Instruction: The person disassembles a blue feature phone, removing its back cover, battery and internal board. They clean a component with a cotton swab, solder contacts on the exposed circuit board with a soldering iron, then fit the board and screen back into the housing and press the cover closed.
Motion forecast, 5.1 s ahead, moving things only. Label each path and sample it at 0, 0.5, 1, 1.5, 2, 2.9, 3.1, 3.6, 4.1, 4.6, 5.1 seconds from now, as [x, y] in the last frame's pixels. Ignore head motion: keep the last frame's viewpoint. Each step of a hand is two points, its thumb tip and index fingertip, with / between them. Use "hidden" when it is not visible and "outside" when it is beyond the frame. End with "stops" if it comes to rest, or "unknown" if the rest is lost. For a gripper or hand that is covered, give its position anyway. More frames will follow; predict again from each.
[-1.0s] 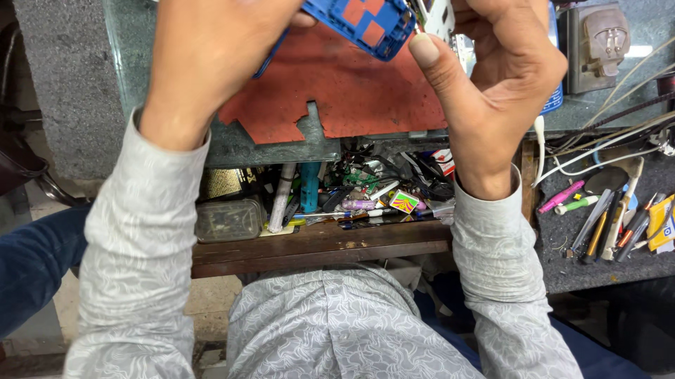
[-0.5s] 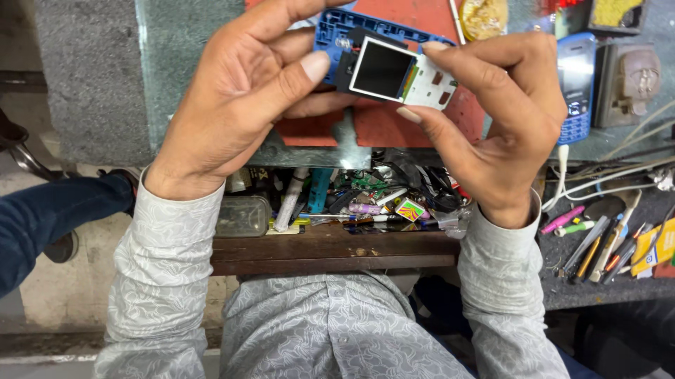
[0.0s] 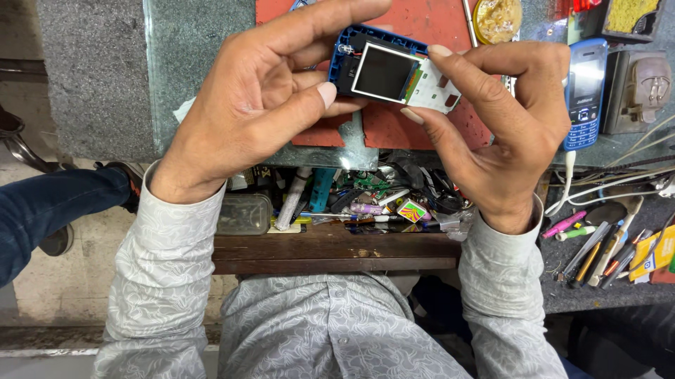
blue phone housing: [384, 55] [385, 57] [389, 65] [399, 72] [408, 76] [396, 127] [398, 112] [404, 105] [406, 103] [396, 104] [390, 109]
phone circuit board with screen: [399, 78] [397, 78] [397, 79] [400, 78] [407, 80] [398, 127] [411, 111] [417, 104] [419, 104] [412, 105] [406, 110]
left hand: [326, 91]/[366, 4] [325, 89]/[369, 5] [337, 91]/[373, 9] [342, 83]/[368, 9] [349, 85]/[371, 20] [390, 112]/[421, 56] [402, 114]/[430, 50] [407, 117]/[424, 61] [404, 117]/[430, 58] [407, 113]/[425, 61] [406, 115]/[421, 59]
right hand: [415, 110]/[443, 60] [417, 112]/[445, 60] [418, 113]/[443, 62] [411, 122]/[444, 56] [432, 91]/[464, 31] [429, 105]/[442, 57] [430, 100]/[454, 59] [439, 90]/[465, 81] [427, 93]/[458, 86] [434, 87]/[463, 74] [446, 91]/[450, 76]

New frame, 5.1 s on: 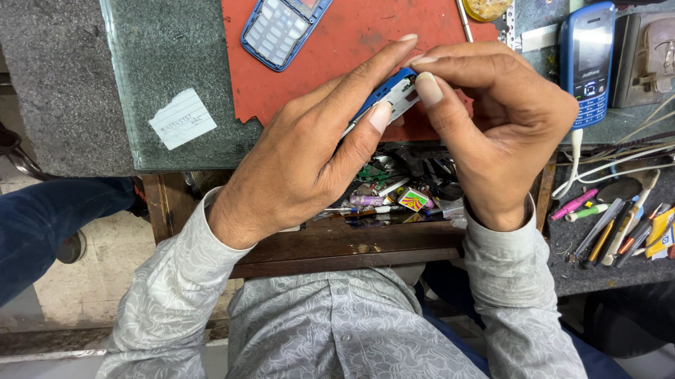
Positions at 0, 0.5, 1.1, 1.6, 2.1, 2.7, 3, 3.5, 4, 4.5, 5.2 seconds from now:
blue phone housing: [369, 105] [366, 113] [365, 116] [361, 112] [356, 107] [356, 105] [357, 104] [353, 91] [366, 99] [373, 124] [375, 136]
phone circuit board with screen: [386, 105] [381, 115] [371, 113] [362, 111] [357, 106] [357, 102] [358, 102] [351, 86] [366, 99] [376, 127] [378, 141]
left hand: [384, 112]/[396, 48] [372, 123]/[397, 59] [373, 106]/[398, 39] [375, 106]/[402, 47] [378, 117]/[400, 53] [384, 111]/[403, 50] [384, 109]/[399, 57] [375, 86]/[376, 40] [372, 97]/[351, 46] [377, 101]/[380, 82] [386, 117]/[387, 101]
right hand: [430, 80]/[434, 63] [433, 79]/[431, 61] [404, 104]/[410, 58] [400, 110]/[410, 73] [406, 95]/[407, 73] [401, 95]/[406, 66] [403, 96]/[410, 77] [397, 113]/[418, 49] [392, 102]/[409, 68] [399, 107]/[408, 82] [398, 122]/[415, 110]

